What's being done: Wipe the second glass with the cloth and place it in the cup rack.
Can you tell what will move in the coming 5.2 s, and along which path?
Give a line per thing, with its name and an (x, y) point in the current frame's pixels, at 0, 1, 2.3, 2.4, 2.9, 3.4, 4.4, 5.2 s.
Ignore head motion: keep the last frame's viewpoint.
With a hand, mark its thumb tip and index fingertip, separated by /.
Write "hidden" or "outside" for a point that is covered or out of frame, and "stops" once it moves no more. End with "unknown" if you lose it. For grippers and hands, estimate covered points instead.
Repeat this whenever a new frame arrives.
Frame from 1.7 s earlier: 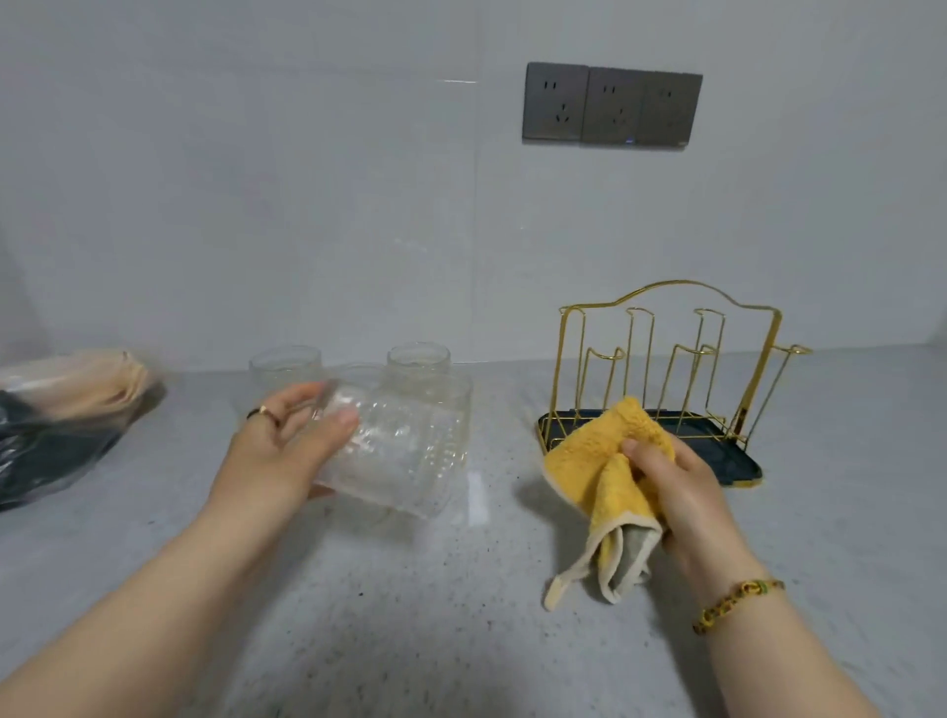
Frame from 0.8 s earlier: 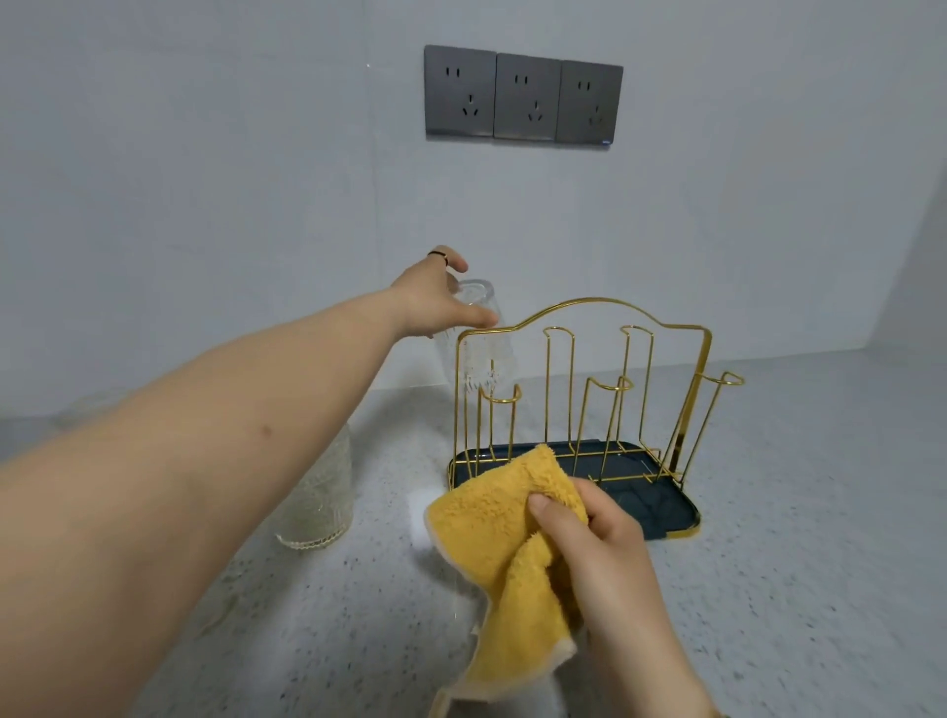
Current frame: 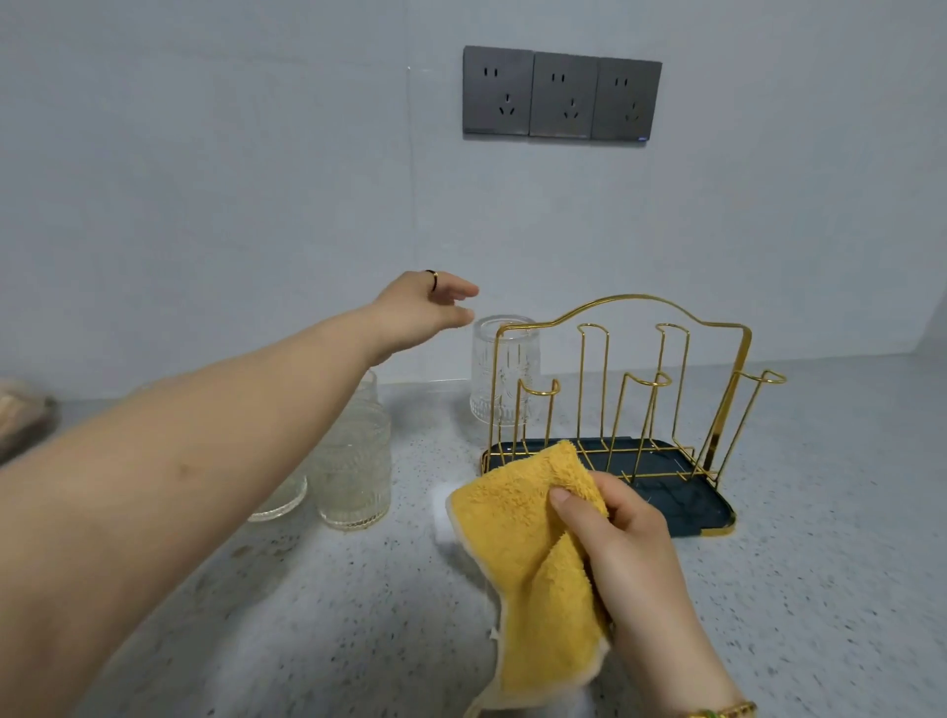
clear patterned glass: (352, 466) (350, 459) outside outside outside outside outside outside
yellow cloth: (533, 570) (490, 581) outside outside outside outside outside outside
left hand: (472, 312)/(478, 291) (390, 479)/(301, 446) outside outside/(17, 591) outside/(81, 617) (2, 622)/(47, 613) outside/(70, 588) outside/(67, 575)
right hand: (546, 486)/(538, 490) (509, 499)/(503, 496) outside outside outside outside outside outside

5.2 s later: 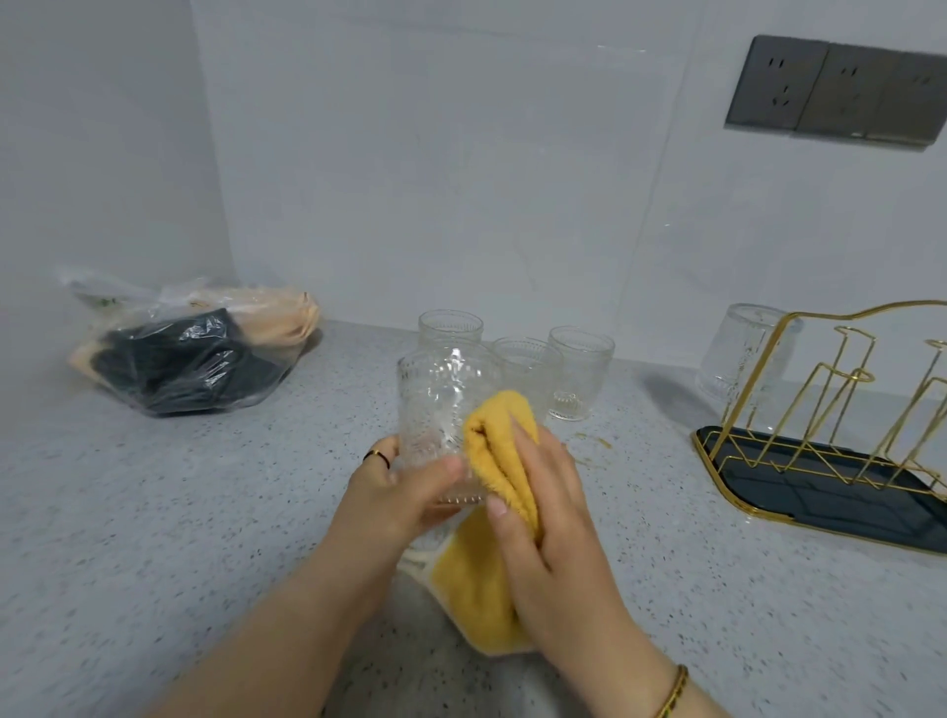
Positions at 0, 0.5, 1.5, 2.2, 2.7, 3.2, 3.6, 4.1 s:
clear patterned glass: (447, 425) (438, 413) (467, 438) (487, 437) (485, 438) (445, 409) (439, 428) (442, 419)
yellow cloth: (496, 515) (489, 510) (521, 496) (557, 484) (556, 488) (509, 529) (495, 526) (507, 546)
left hand: (485, 475)/(457, 438) (456, 451)/(455, 435) (509, 492)/(467, 448) (498, 497)/(496, 447) (490, 490)/(494, 445) (445, 448)/(469, 443) (475, 445)/(478, 453) (464, 457)/(473, 443)
right hand: (474, 496)/(496, 419) (474, 512)/(477, 413) (503, 484)/(512, 425) (532, 453)/(537, 390) (543, 463)/(540, 390) (501, 484)/(493, 422) (487, 506)/(484, 430) (492, 473)/(481, 475)

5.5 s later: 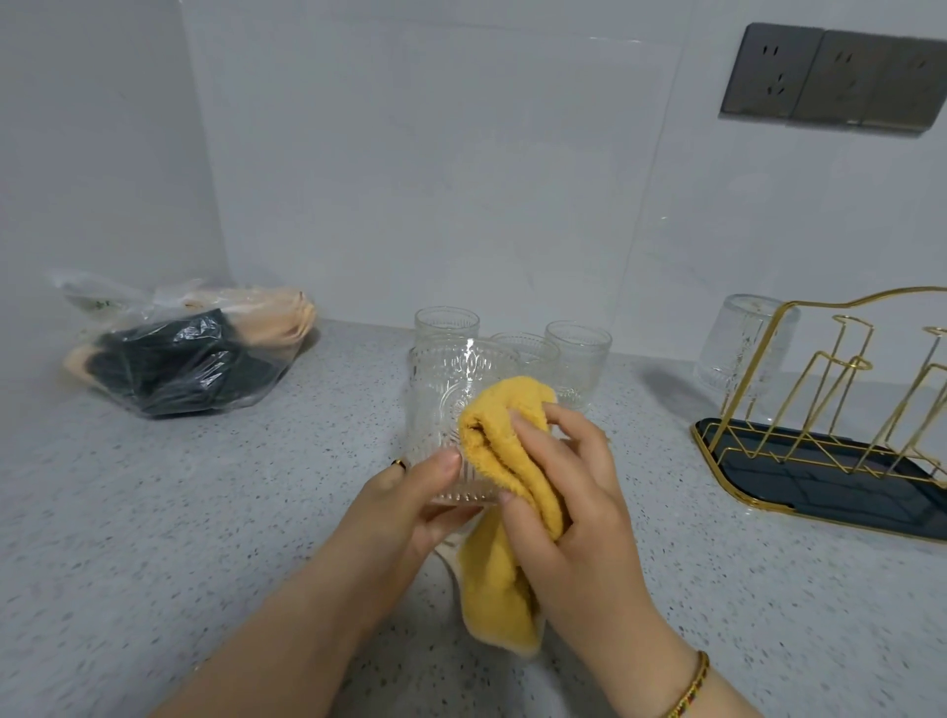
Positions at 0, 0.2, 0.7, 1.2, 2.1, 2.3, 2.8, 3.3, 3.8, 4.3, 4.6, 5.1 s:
clear patterned glass: (460, 420) (470, 429) (485, 437) (447, 419) (456, 433) (462, 429) (466, 445) (437, 425) (487, 477) (504, 514) (483, 495) (460, 444)
yellow cloth: (506, 503) (539, 503) (559, 480) (506, 532) (506, 520) (509, 516) (531, 494) (548, 484) (565, 484) (580, 561) (579, 527) (546, 420)
left hand: (469, 458)/(498, 455) (469, 465)/(503, 442) (471, 478)/(513, 456) (448, 449)/(473, 450) (487, 455)/(482, 458) (491, 459)/(468, 446) (492, 494)/(497, 460) (472, 457)/(450, 433) (495, 550)/(479, 443) (498, 595)/(506, 457) (497, 587)/(487, 445) (446, 498)/(491, 455)
right hand: (494, 494)/(483, 415) (522, 442)/(513, 425) (544, 450)/(546, 379) (509, 475)/(484, 426) (485, 488)/(509, 427) (494, 485)/(516, 422) (512, 465)/(518, 399) (581, 416)/(569, 414) (560, 426)/(534, 427) (544, 483)/(584, 538) (553, 451)/(580, 443) (521, 461)/(580, 363)

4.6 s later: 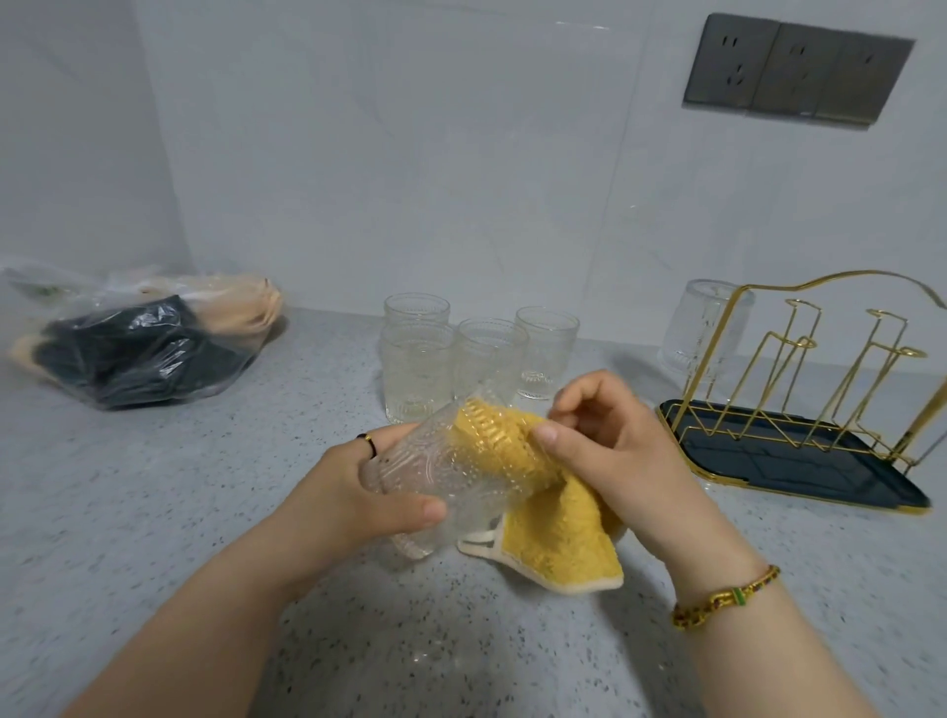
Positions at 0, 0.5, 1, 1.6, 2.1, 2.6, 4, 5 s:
clear patterned glass: (448, 474) (424, 422) (444, 477) (464, 442) (463, 434) (454, 444) (431, 456) (428, 464)
yellow cloth: (542, 500) (509, 398) (504, 467) (504, 452) (511, 449) (494, 453) (471, 466) (469, 471)
left hand: (460, 559)/(454, 426) (406, 473)/(457, 435) (435, 516)/(468, 477) (482, 495)/(435, 385) (466, 508)/(417, 366) (449, 444)/(445, 432) (421, 434)/(426, 422) (429, 454)/(428, 431)
right hand: (517, 428)/(543, 421) (485, 439)/(541, 341) (529, 454)/(495, 403) (487, 440)/(537, 338) (490, 449)/(529, 357) (479, 441)/(530, 353) (444, 468)/(509, 346) (452, 458)/(512, 362)

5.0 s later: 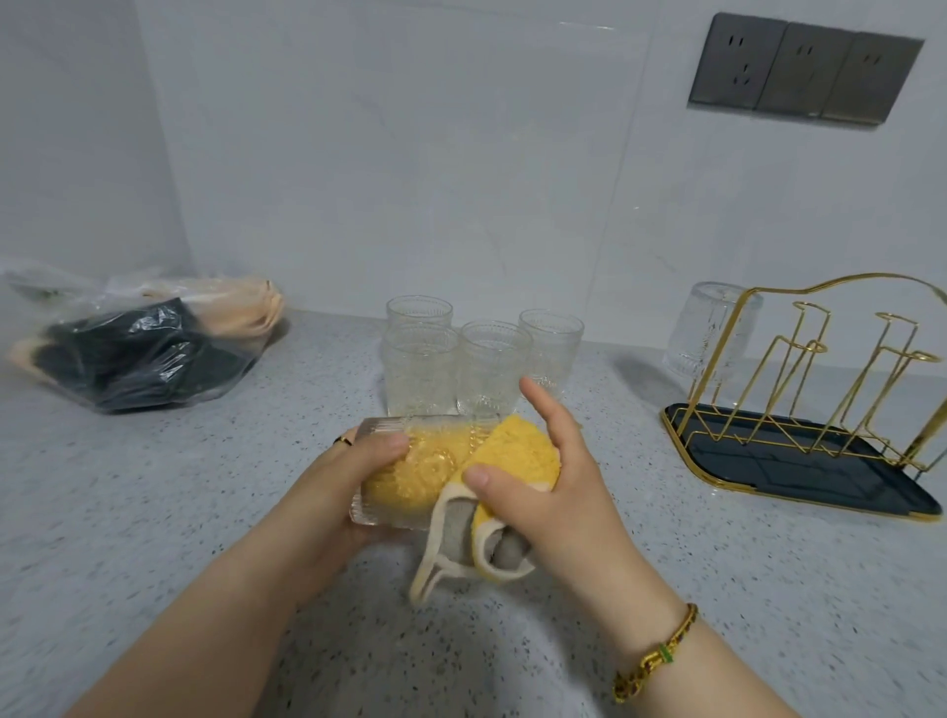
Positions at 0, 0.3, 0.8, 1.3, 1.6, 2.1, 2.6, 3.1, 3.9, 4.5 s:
clear patterned glass: (431, 471) (439, 466) (402, 409) (421, 412) (398, 414) (344, 383) (353, 387) (464, 450) (495, 507) (452, 502)
yellow cloth: (473, 480) (481, 472) (550, 399) (520, 438) (519, 436) (471, 474) (459, 496) (580, 398) (571, 488) (535, 488)
left hand: (433, 462)/(432, 437) (410, 426)/(442, 454) (359, 395)/(381, 387) (436, 449)/(431, 415) (442, 458)/(424, 397) (420, 436)/(368, 363) (432, 432)/(373, 373) (489, 533)/(454, 408) (494, 584)/(516, 429) (426, 425)/(461, 495)
right hand: (456, 466)/(517, 368) (465, 474)/(510, 368) (579, 397)/(562, 366) (531, 434)/(532, 405) (538, 423)/(508, 405) (496, 432)/(468, 433) (489, 453)/(443, 455) (572, 406)/(599, 368) (511, 469)/(520, 384) (484, 458)/(498, 421)

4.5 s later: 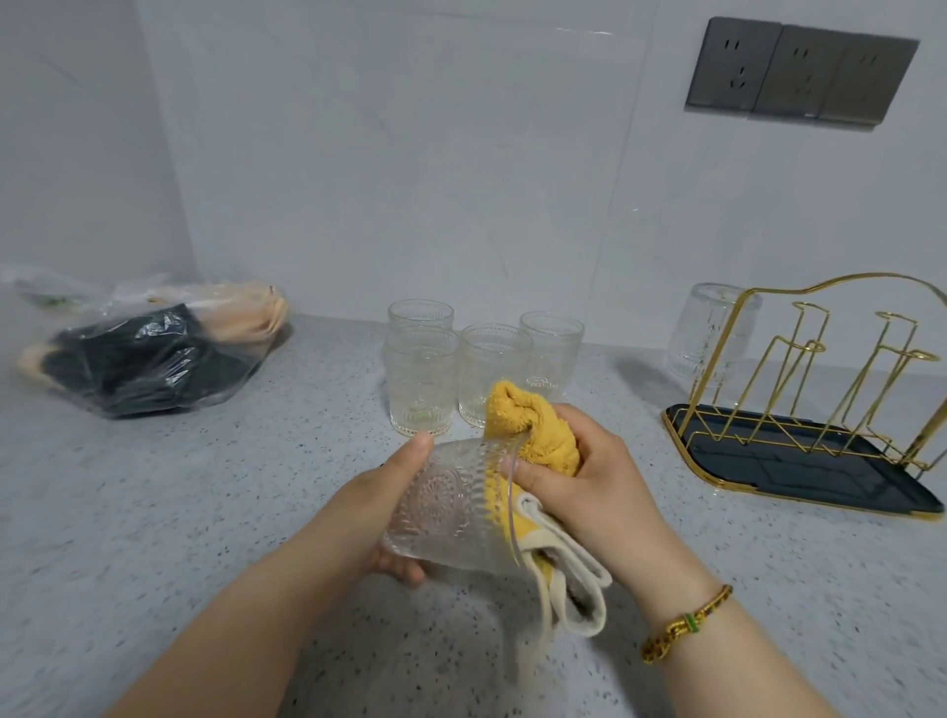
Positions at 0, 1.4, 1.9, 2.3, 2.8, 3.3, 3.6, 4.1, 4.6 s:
clear patterned glass: (454, 503) (438, 511) (434, 493) (447, 478) (440, 479) (444, 464) (474, 469) (750, 210) (846, 200)
yellow cloth: (536, 489) (516, 502) (518, 489) (533, 513) (517, 512) (642, 465) (783, 490) (851, 521) (860, 512)
left hand: (428, 427)/(463, 496) (395, 415)/(451, 454) (386, 406)/(445, 428) (400, 416)/(441, 436) (396, 414)/(433, 431) (391, 417)/(422, 413) (437, 416)/(457, 410) (755, 151)/(688, 147) (888, 167)/(828, 130)
right hand: (486, 459)/(499, 422) (468, 471)/(491, 441) (477, 451)/(499, 423) (493, 438)/(516, 472) (485, 447)/(510, 469) (637, 384)/(627, 404) (782, 429)/(779, 428) (857, 456)/(855, 463) (876, 451)/(878, 449)

